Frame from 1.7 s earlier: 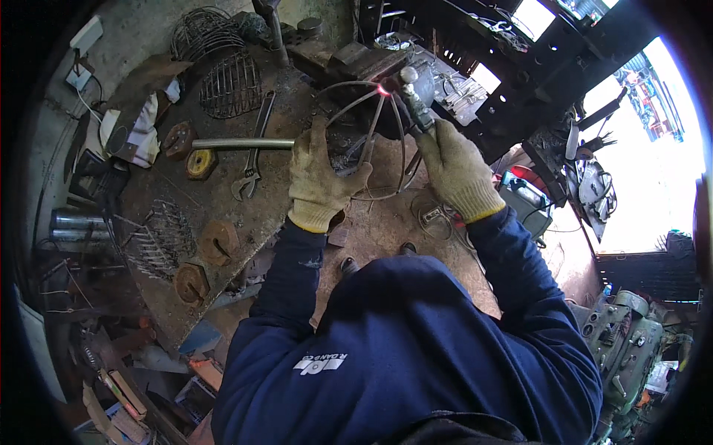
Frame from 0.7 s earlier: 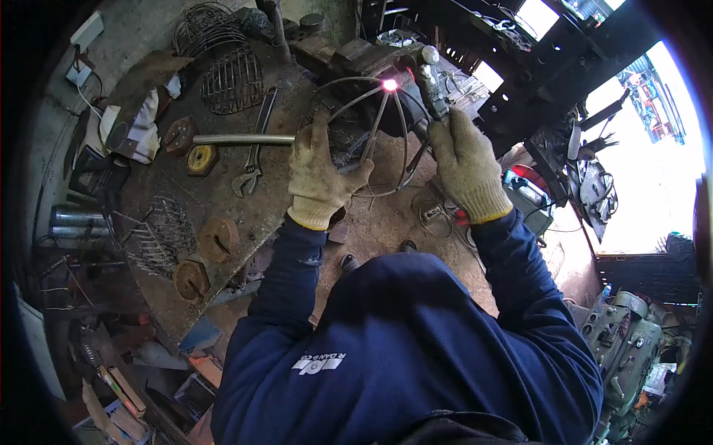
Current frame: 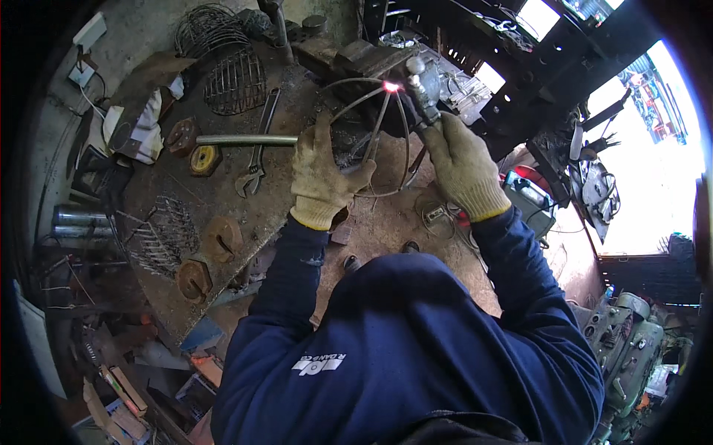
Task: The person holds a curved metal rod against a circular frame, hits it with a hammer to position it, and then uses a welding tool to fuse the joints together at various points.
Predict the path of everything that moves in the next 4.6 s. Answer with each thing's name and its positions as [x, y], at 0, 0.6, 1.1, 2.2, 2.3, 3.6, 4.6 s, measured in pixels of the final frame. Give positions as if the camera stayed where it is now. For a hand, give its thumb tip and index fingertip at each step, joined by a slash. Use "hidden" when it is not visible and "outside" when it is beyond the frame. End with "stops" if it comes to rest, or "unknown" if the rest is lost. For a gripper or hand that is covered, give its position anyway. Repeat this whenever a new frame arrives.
ball-peen hammer: [424, 100] [436, 98] [426, 97] [429, 98] [422, 103] [431, 99] [439, 94]

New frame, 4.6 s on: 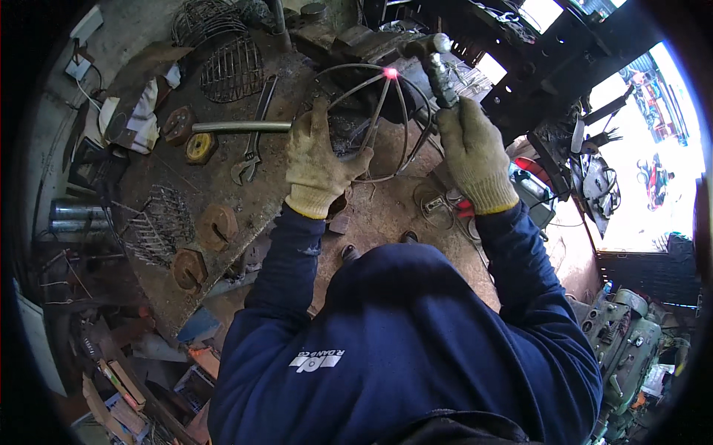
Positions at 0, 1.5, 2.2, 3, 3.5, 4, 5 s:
ball-peen hammer: [440, 80] [429, 86] [424, 91] [431, 87] [431, 87] [426, 91] [428, 91]

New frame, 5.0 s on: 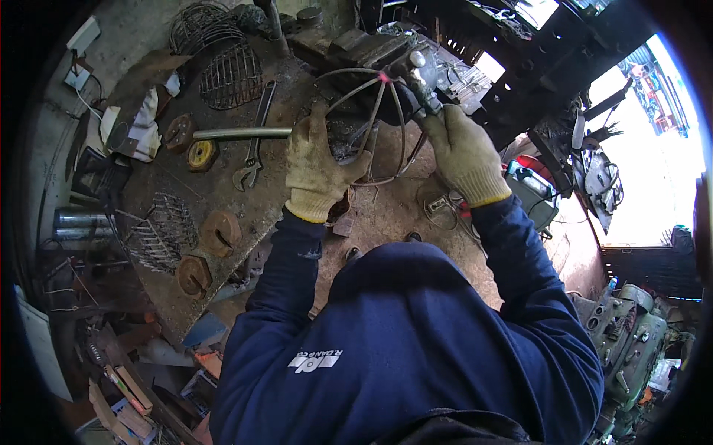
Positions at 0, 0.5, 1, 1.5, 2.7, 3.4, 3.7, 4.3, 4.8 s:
ball-peen hammer: [426, 92] [429, 89] [426, 92] [426, 91] [448, 89] [442, 91] [435, 98] [421, 99] [425, 95]
right hand: [430, 124]/[445, 122] [435, 119]/[450, 120] [431, 124]/[447, 121] [432, 122]/[447, 117] [452, 114]/[441, 111] [448, 114]/[424, 125] [437, 118]/[419, 129] [429, 116]/[415, 131] [435, 116]/[418, 131]

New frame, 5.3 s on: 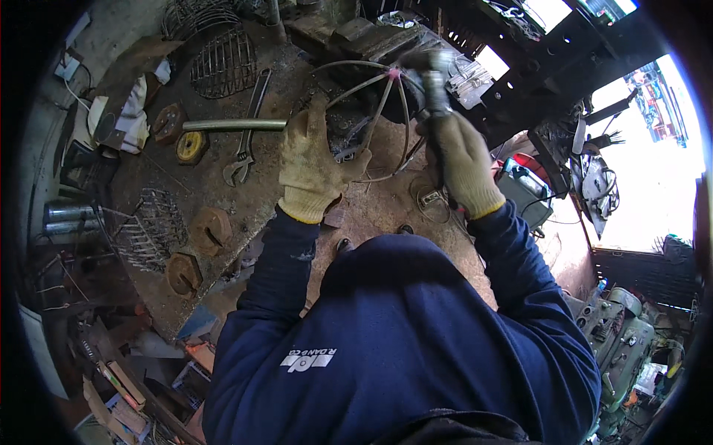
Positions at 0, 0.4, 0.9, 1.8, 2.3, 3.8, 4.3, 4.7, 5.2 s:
round wire cage frame: [370, 119] [370, 120] [370, 120] [370, 118] [370, 120] [364, 120] [374, 149] [451, 198] [554, 294]
ball-peen hammer: [436, 95] [444, 94] [436, 95] [440, 96] [441, 95] [436, 100] [487, 195] [476, 249] [500, 319]
left hand: [362, 152]/[321, 95] [361, 154]/[321, 95] [361, 153]/[323, 94] [359, 151]/[323, 95] [360, 154]/[321, 94] [359, 152]/[320, 95] [375, 191]/[324, 127] [432, 240]/[420, 174] [535, 307]/[565, 265]
right hand: [444, 116]/[424, 127] [447, 118]/[425, 132] [443, 115]/[424, 127] [441, 122]/[425, 135] [446, 120]/[432, 129] [443, 123]/[427, 134] [484, 203]/[468, 206] [469, 255]/[461, 262] [494, 320]/[488, 325]

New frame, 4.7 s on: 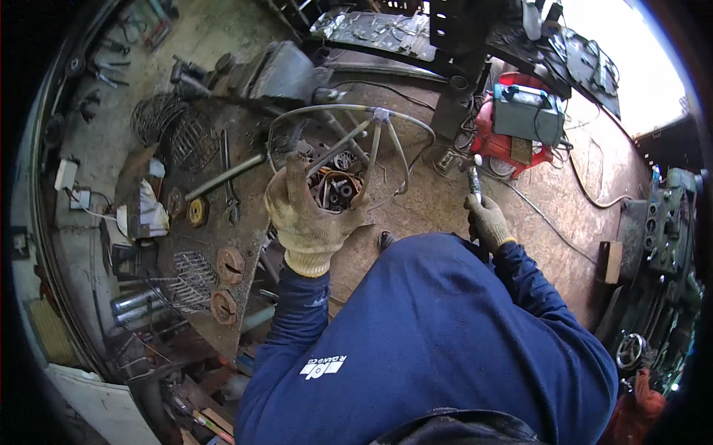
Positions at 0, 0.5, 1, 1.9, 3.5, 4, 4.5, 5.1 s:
round wire cage frame: [350, 154] [570, 198] [623, 196] [625, 89] [637, 73] [634, 60] stops
ball-peen hammer: [475, 187] [559, 255] [574, 283] [637, 132] [627, 85] hidden hidden [633, 78]
left hand: [367, 198]/[292, 153] [554, 223]/[555, 156] [607, 208]/[625, 158] [624, 105]/[617, 65] [637, 92]/[643, 61] [636, 72]/[639, 50] [627, 69]/[622, 49] [629, 73]/[623, 49]
right hand: [467, 196]/[467, 207] [542, 255]/[538, 263] [560, 283]/[555, 290] [629, 151]/[627, 141] [622, 98]/[615, 88] [635, 67]/[625, 49] [634, 60]/[629, 53] [636, 64]/[631, 57]

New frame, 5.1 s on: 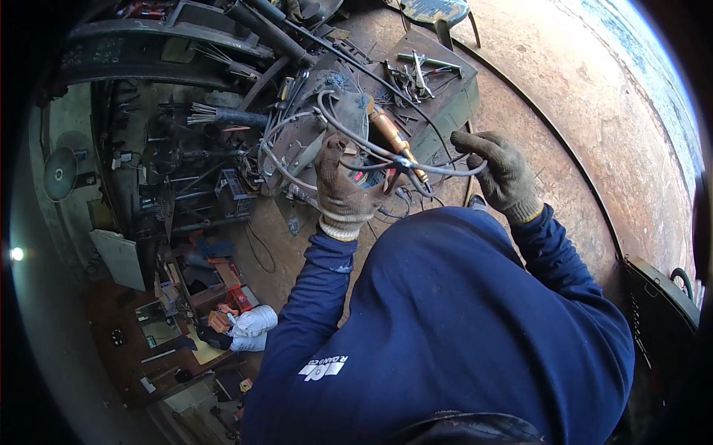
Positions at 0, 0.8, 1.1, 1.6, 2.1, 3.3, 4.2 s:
round wire cage frame: [396, 156] [357, 153] [352, 153] [342, 151] [400, 148] [248, 173] [333, 106]
left hand: [400, 178]/[348, 131] [405, 144]/[352, 108] [356, 126]/[366, 110] [378, 132]/[370, 110] [378, 153]/[380, 151] [260, 184]/[210, 169] [316, 143]/[316, 142]
right hand: [467, 160]/[458, 137] [411, 246]/[381, 221] [403, 247]/[375, 223] [398, 247]/[373, 219] [445, 146]/[434, 143] [359, 164]/[362, 146] [319, 49]/[314, 65]

